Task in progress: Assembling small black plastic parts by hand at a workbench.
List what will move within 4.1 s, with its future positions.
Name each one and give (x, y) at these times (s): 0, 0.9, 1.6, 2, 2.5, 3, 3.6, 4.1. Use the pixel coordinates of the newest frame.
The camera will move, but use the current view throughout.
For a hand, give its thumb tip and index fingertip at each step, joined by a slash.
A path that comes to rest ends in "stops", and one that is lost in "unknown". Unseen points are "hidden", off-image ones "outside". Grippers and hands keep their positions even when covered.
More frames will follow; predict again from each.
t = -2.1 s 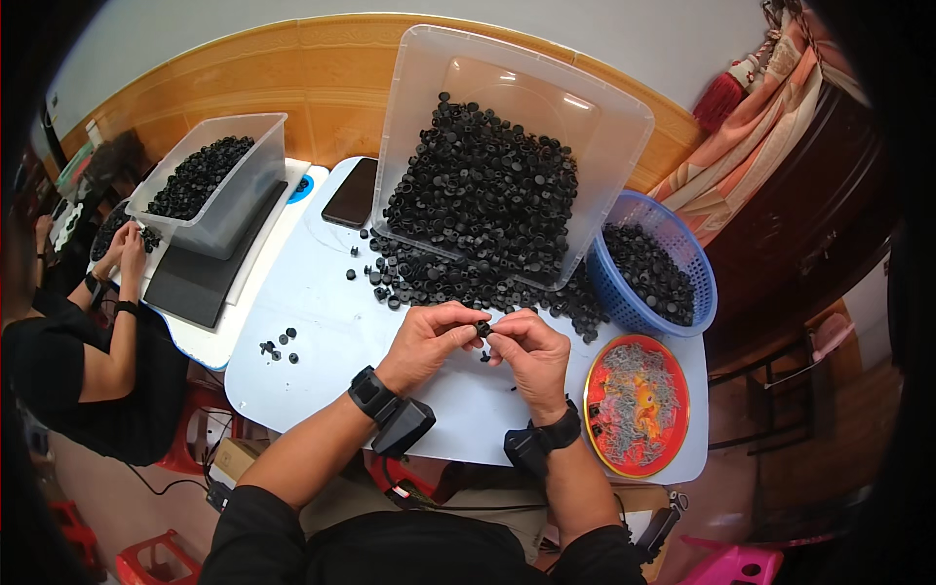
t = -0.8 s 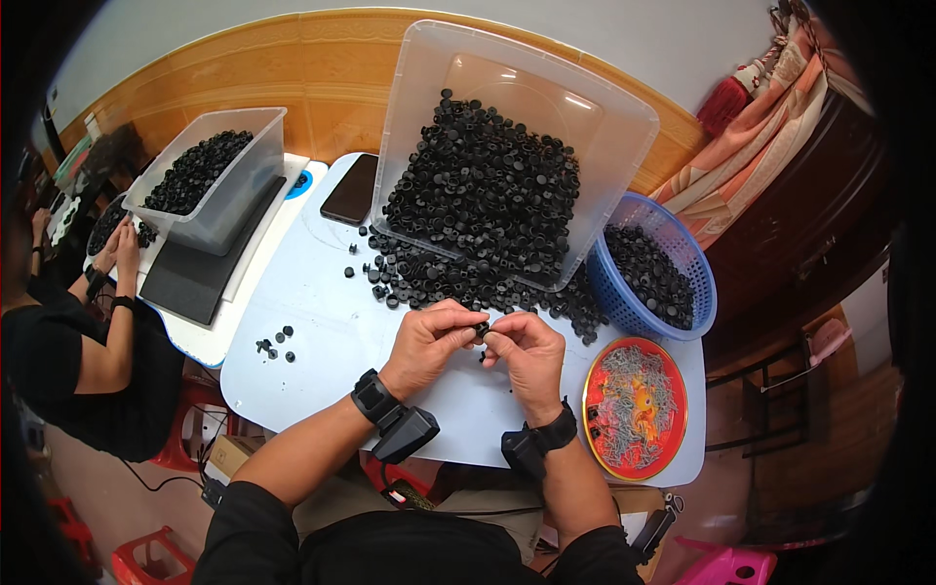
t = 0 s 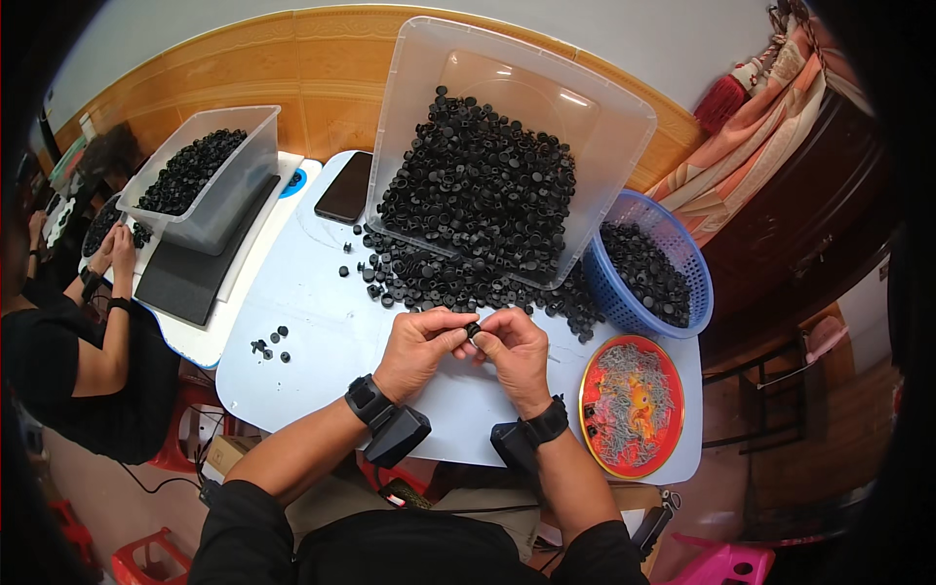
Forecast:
round black plastic cap: (472, 331) (561, 295) hidden hidden hidden hidden hidden hidden
left hand: (464, 334)/(477, 321) (448, 298)/(460, 301) (421, 275)/(430, 280) (433, 283)/(440, 289) (442, 287)/(444, 295) (448, 294)/(449, 301) (474, 331)/(482, 310) (471, 330)/(473, 315)
right hand: (478, 334)/(483, 328) (564, 305)/(570, 291) (519, 337)/(515, 331) (518, 338)/(517, 337) (503, 324)/(500, 321) (473, 333)/(475, 323) (487, 319)/(478, 316) (500, 321)/(486, 316)

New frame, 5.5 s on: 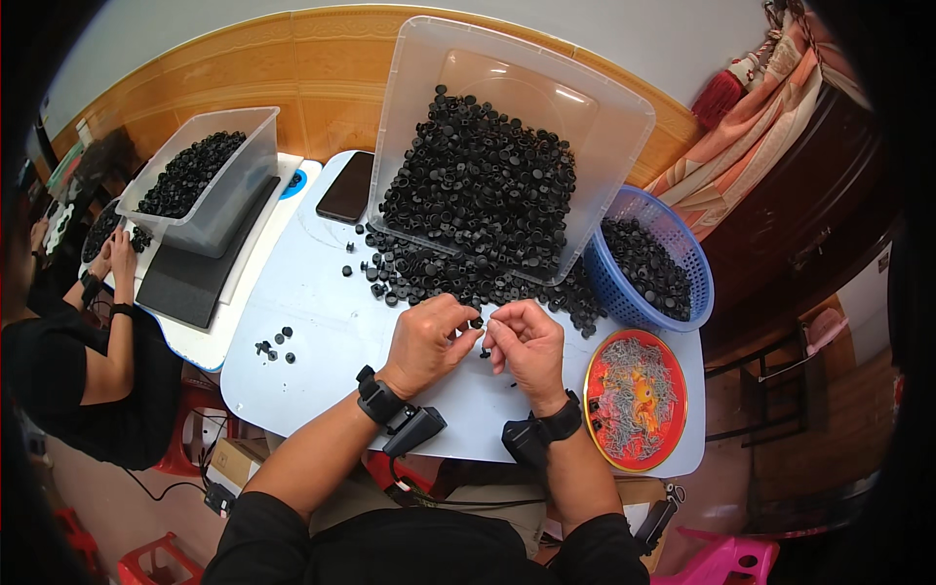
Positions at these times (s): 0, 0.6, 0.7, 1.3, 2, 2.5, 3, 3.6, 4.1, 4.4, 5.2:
small black plastic insert: (477, 323) (476, 323) (477, 324) (479, 326) (478, 327) (479, 312) (491, 320) (485, 319) (487, 318) (500, 311) (493, 315)
left hand: (474, 334)/(472, 320) (473, 334)/(473, 319) (474, 334)/(474, 319) (472, 337)/(476, 322) (474, 336)/(477, 322) (475, 323)/(487, 307) (482, 328)/(492, 300) (476, 324)/(481, 316) (476, 323)/(480, 317) (401, 270)/(403, 259) (396, 308)/(392, 292)

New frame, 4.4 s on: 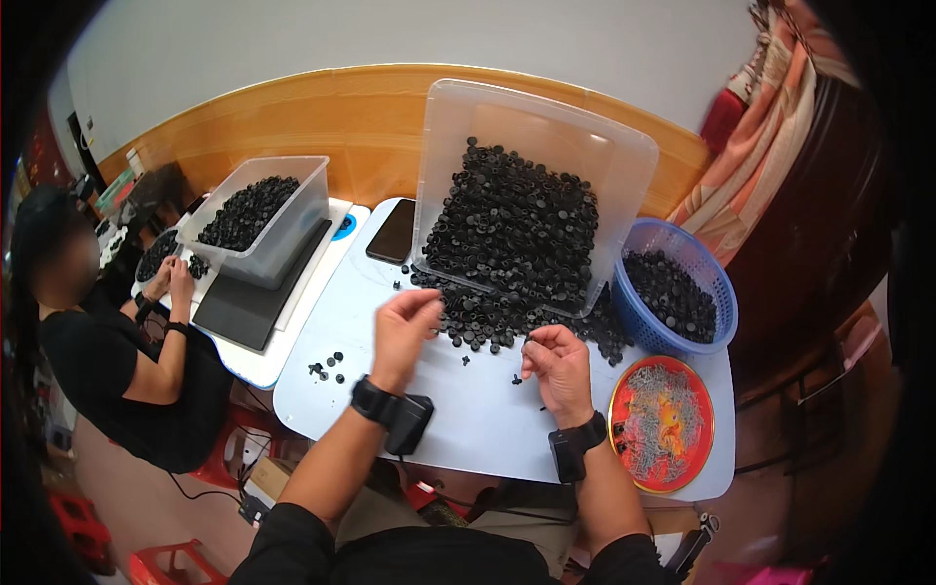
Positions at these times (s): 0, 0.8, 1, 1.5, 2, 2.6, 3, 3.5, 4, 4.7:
small black plastic insert: (528, 341) (521, 344) (513, 349) (504, 361) hidden hidden hidden hidden hidden hidden
round black plastic cap: hidden (436, 329) (475, 341) (491, 361) (493, 362) stops
left hand: (439, 305)/(441, 296) (436, 339)/(432, 325) (473, 351)/(474, 334) (482, 368)/(493, 350) (485, 369)/(494, 352) (486, 369)/(496, 355) (487, 369)/(497, 354) (489, 366)/(502, 352) stops
right hand: (530, 346)/(533, 337) (522, 352)/(526, 343) (513, 359)/(517, 347) (505, 372)/(509, 359) stops

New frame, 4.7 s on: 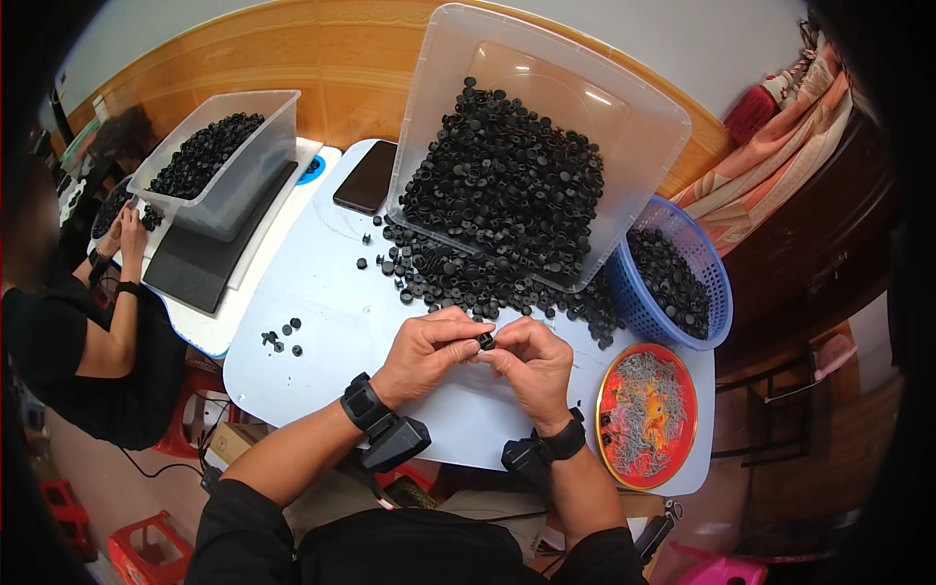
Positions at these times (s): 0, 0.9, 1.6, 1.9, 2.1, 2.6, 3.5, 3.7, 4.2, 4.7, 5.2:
tiny metal spring: hidden hidden hidden hidden hidden hidden hidden hidden hidden (516, 346) (493, 338)
left hand: (474, 348)/(495, 328) (470, 350)/(488, 330) (473, 330)/(485, 326) (426, 283)/(441, 288) (417, 281)/(432, 284) (435, 289)/(443, 289) (472, 333)/(478, 319) (472, 337)/(479, 323) stops
right hand: (482, 353)/(498, 344) (479, 352)/(492, 347) (490, 344)/(495, 325) (676, 301)/(685, 287) (662, 296)/(677, 278) (485, 328)/(482, 315) (564, 368)/(564, 361) (549, 391)/(549, 384) (558, 379)/(558, 375) (529, 344)/(525, 342) (503, 337)/(499, 335)

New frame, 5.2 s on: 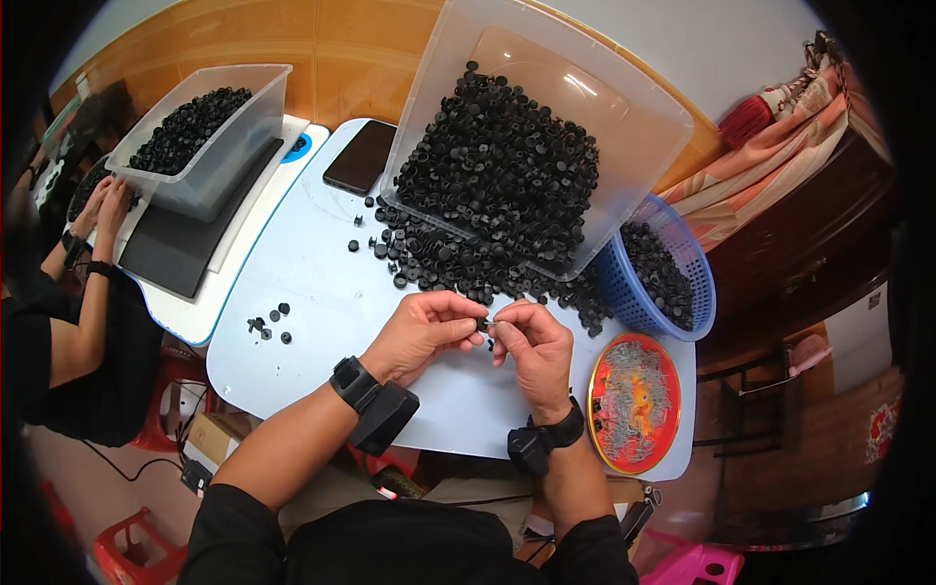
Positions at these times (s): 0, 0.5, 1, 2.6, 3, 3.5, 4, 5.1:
small black plastic insert: (483, 325) (483, 326) (481, 321) hidden hidden (511, 319) hidden hidden
round black plastic cap: hidden hidden hidden (473, 303) (490, 318) stops
left hand: (472, 325)/(483, 313) (474, 331)/(481, 316) (474, 325)/(475, 309) (470, 316)/(469, 296) (488, 331)/(491, 306) (490, 335)/(493, 311) (494, 335)/(496, 313) (481, 323)/(491, 307)
right hand: (501, 325)/(498, 322) (497, 327)/(496, 323) (490, 328)/(491, 315) (515, 318)/(519, 307) (507, 324)/(511, 311) (509, 326)/(517, 317) (500, 328)/(509, 318) (504, 328)/(506, 314)

